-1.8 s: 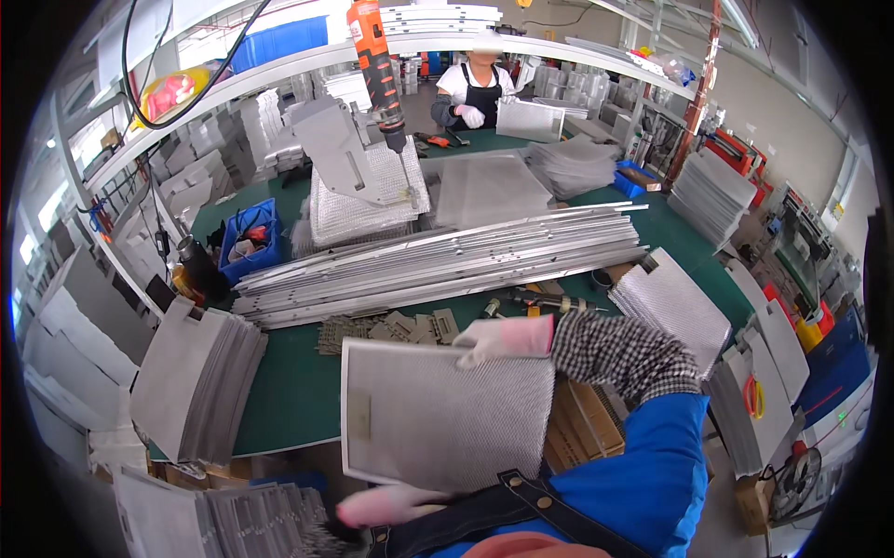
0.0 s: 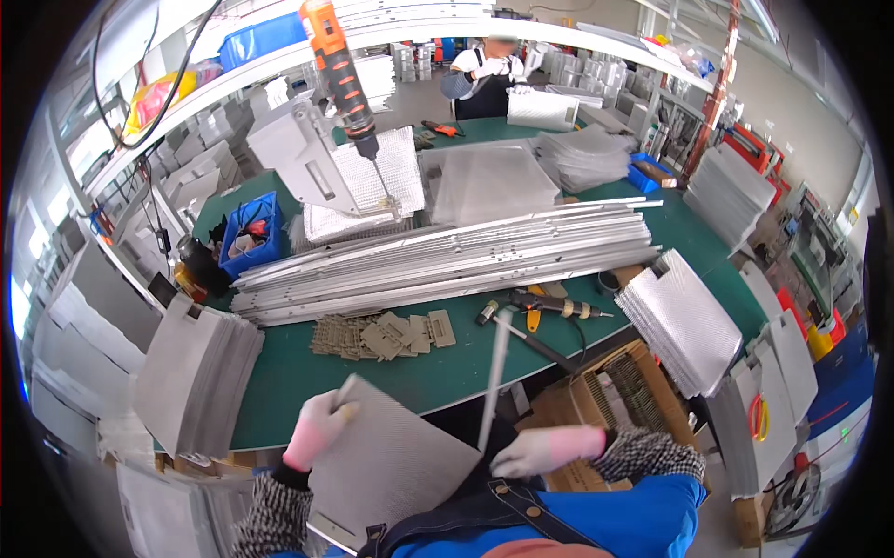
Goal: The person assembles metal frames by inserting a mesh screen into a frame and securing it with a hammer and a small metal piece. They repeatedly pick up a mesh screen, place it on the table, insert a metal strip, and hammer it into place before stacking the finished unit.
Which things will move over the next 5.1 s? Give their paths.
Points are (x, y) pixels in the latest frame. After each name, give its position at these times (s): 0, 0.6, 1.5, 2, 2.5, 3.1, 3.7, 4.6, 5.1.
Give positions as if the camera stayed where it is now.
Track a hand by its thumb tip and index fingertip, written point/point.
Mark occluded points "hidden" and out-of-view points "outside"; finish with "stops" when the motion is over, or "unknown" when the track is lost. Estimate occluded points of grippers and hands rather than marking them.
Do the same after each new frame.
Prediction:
metal-framed mesh filter panel: (388, 463) (403, 342) (388, 419) (433, 415) (440, 420) (455, 416) (447, 411) (422, 409) (300, 354)
small hammer with black grip: (525, 338) (525, 338) (525, 338) (525, 338) (525, 338) (525, 338) hidden hidden (496, 325)
left hand: (361, 404)/(355, 406) (299, 338)/(312, 348) (349, 364)/(341, 354) (381, 384)/(375, 367) (380, 390)/(364, 380) (416, 374)/(346, 325) (383, 386)/(377, 365) (362, 336)/(366, 330) (405, 309)/(393, 292)
right hand: (498, 469)/(484, 452) (495, 300)/(501, 302) (371, 357)/(376, 346) (468, 357)/(467, 341) (420, 374)/(414, 362) (451, 371)/(434, 358) (456, 367)/(425, 358) (408, 367)/(400, 326) (493, 314)/(496, 312)

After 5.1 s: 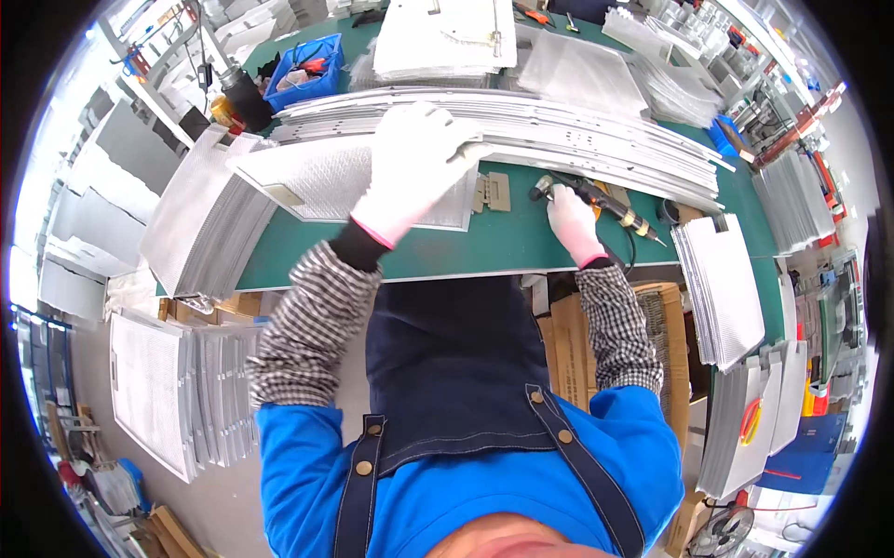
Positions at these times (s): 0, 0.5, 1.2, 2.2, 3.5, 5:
metal-framed mesh filter panel: (342, 179) (345, 174) (347, 180) (361, 169) (364, 166) (445, 268)
small hammer with black grip: (562, 204) (538, 101) (557, 174) (528, 203) stops
orange electric screwdriver with grey screw feeder: hidden hidden hidden outside (510, 31) hidden
left hand: (477, 152)/(468, 130) (480, 146)/(454, 125) (484, 151)/(459, 135) (500, 152)/(489, 127) (502, 183)/(494, 166) (416, 224)/(398, 209)
right hand: (552, 198)/(555, 197) (539, 130)/(527, 101) (557, 179)/(555, 164) outside outside unknown

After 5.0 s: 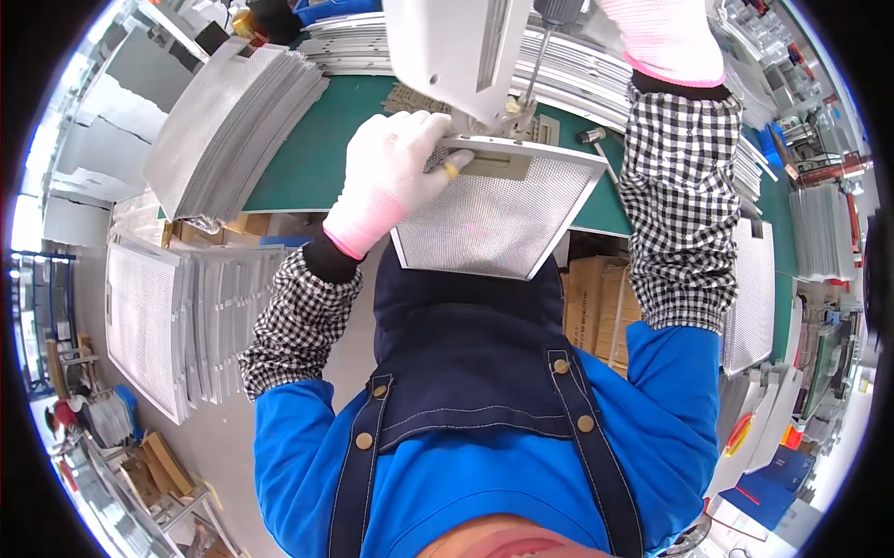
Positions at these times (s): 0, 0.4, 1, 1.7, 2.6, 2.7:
metal-framed mesh filter panel: (489, 209) (490, 213) (497, 220) (471, 257) (493, 234) (492, 233)
orange electric screwdriver with grey screw feeder: hidden (472, 46) (480, 50) (619, 117) (513, 18) (511, 18)
left hand: (463, 155)/(445, 136) (465, 166)/(444, 143) (496, 175)/(499, 137) (491, 230)/(487, 205) (491, 192)/(468, 158) (492, 192)/(468, 158)

